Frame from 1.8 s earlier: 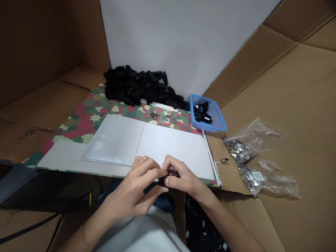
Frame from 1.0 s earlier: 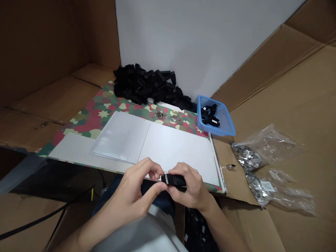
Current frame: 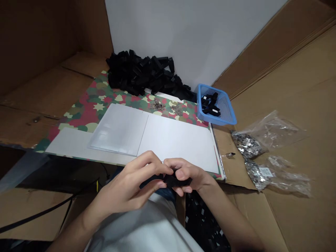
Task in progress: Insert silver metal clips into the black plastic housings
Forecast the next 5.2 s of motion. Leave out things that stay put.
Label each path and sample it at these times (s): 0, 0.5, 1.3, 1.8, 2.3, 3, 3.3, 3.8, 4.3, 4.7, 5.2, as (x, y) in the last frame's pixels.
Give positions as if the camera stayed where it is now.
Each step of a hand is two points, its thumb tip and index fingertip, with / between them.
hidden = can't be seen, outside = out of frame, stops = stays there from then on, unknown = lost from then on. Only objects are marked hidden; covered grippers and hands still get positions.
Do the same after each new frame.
black plastic housing: (177, 180) (180, 147) (173, 139) (182, 138) (170, 143) (168, 142) (168, 143) (166, 149) (183, 136) hidden hidden
small white sticker: hidden hidden hidden (149, 113) (169, 145) (167, 144) (167, 144) (165, 149) (182, 136) hidden hidden
silver metal clip: hidden hidden hidden (182, 127) (171, 129) (169, 129) (169, 129) (164, 135) hidden hidden hidden
left hand: (160, 179)/(173, 173) (149, 133)/(149, 123) (147, 110)/(145, 107) (151, 115)/(149, 114) (167, 143)/(166, 144) (165, 142)/(163, 142) (165, 143)/(162, 141) (170, 150)/(166, 136) (148, 129)/(150, 127) (143, 131)/(143, 130) (132, 134)/(132, 130)
right hand: (174, 175)/(166, 176) (176, 144)/(174, 146) (168, 138)/(170, 139) (187, 129)/(176, 134) (178, 134)/(166, 134) (176, 132)/(165, 136) (176, 134)/(166, 135) (171, 136)/(162, 142) (188, 124)/(180, 131) (263, 77)/(276, 71) (176, 107)/(178, 104)

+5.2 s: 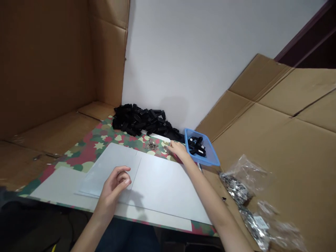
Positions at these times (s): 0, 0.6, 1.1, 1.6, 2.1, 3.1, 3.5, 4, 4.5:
black plastic housing: hidden hidden hidden (138, 136) (151, 174) (148, 173) (150, 173) (157, 188) (139, 180)
silver metal clip: hidden hidden hidden hidden (172, 161) (173, 170) (176, 170) (171, 175) (153, 187)
left hand: (129, 175)/(128, 170) (140, 131)/(139, 131) (141, 130)/(140, 129) (133, 139)/(136, 142) (141, 177)/(142, 169) (140, 177)/(142, 180) (142, 178)/(142, 181) (151, 196)/(149, 196) (137, 188)/(134, 187)
right hand: (168, 147)/(169, 144) (167, 147)/(168, 144) (169, 145)/(170, 142) (171, 143)/(171, 143) (173, 162)/(174, 161) (174, 173)/(176, 171) (177, 172)/(178, 173) (172, 174)/(172, 177) (175, 172)/(174, 175)

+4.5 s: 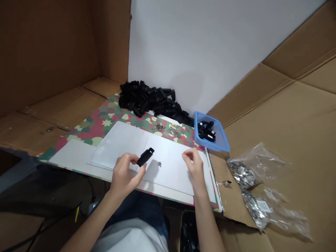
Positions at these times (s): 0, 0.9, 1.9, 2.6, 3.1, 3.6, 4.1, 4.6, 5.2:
black plastic housing: (145, 157) (144, 162) (145, 161) (145, 161) (151, 172) (151, 175) (151, 184) (146, 184) (146, 185)
silver metal clip: (159, 164) hidden hidden (159, 185) (164, 165) (162, 169) (164, 181) (156, 185) (156, 187)
left hand: (144, 163)/(141, 162) (144, 170)/(142, 162) (144, 195)/(154, 193) (152, 191)/(149, 171) (147, 176)/(146, 173) (148, 179)/(147, 176) (151, 192)/(154, 181) (155, 185)/(151, 190) (155, 186)/(151, 191)
right hand: (182, 153)/(181, 155) (161, 162)/(161, 167) (161, 167)/(163, 173) (160, 184)/(163, 188) (167, 166)/(168, 172) (165, 167)/(166, 172) (161, 183)/(158, 180) (156, 186)/(152, 185) (154, 188)/(151, 186)

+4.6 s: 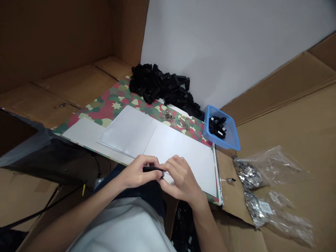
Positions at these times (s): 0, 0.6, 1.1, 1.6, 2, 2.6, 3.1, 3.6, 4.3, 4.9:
black plastic housing: (153, 170) (153, 171) (151, 171) (152, 173) (151, 172) (170, 167) (177, 168) (180, 167) (186, 158) (179, 169)
silver metal clip: (163, 173) (163, 175) (162, 173) (163, 174) (162, 173) (182, 171) hidden hidden hidden hidden
silver metal clip: hidden hidden hidden hidden hidden hidden hidden (162, 116) (154, 143) (165, 162)
left hand: (162, 172)/(157, 177) (163, 173)/(157, 178) (159, 171)/(157, 174) (158, 172)/(155, 174) (158, 171)/(155, 173) (172, 170)/(167, 166) (166, 115)/(164, 111) (164, 115)/(162, 111) (152, 144)/(154, 144) (164, 161)/(163, 164)
right hand: (162, 174)/(159, 172) (161, 175)/(158, 173) (161, 176)/(164, 174) (164, 176)/(166, 175) (163, 173)/(164, 174) (174, 170)/(173, 162) (179, 171)/(177, 164) (182, 169)/(180, 163) (189, 157)/(186, 156) (179, 173)/(181, 163)

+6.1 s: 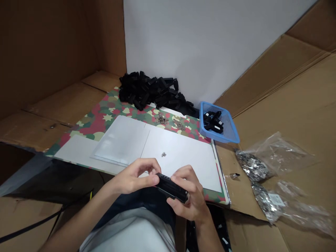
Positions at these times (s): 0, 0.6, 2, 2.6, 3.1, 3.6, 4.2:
black plastic housing: (172, 188) (171, 179) (158, 192) (164, 188) (163, 184) (167, 197) (176, 180)
silver metal clip: (183, 191) (182, 181) hidden hidden hidden hidden hidden
silver metal clip: (158, 176) (155, 176) hidden (153, 182) (153, 180) (158, 179) (164, 178)
left hand: (162, 179)/(158, 179) (155, 179)/(155, 174) (153, 194)/(157, 191) (153, 188)/(152, 186) (153, 184)/(155, 181) (154, 197)/(166, 187) (150, 180)/(154, 163)
right hand: (171, 194)/(170, 180) (176, 190)/(172, 172) (158, 193)/(160, 186) (156, 192)/(159, 181) (158, 186)/(160, 177) (170, 203)/(162, 197) (170, 185)/(170, 183)

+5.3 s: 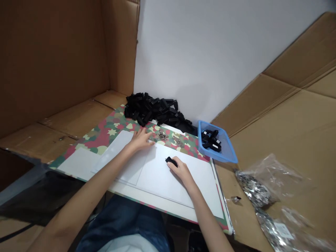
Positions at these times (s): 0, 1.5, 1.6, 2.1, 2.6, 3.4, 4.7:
black plastic housing: (172, 162) (172, 162) (172, 162) (177, 162) (165, 169) (164, 172) (164, 185)
small white sticker: hidden (149, 144) (149, 144) (155, 145) (163, 169) (162, 172) (162, 184)
silver metal clip: hidden hidden hidden (178, 149) (168, 154) (164, 157) (162, 170)
left hand: (153, 140)/(151, 134) (150, 144)/(149, 141) (150, 142)/(149, 140) (154, 147)/(153, 147) (161, 168)/(159, 168) (162, 175)/(159, 158) (166, 183)/(161, 166)
right hand: (169, 162)/(170, 164) (169, 162)/(171, 164) (169, 162)/(171, 164) (180, 154)/(169, 159) (173, 160)/(156, 163) (170, 159)/(154, 169) (166, 169)/(156, 186)

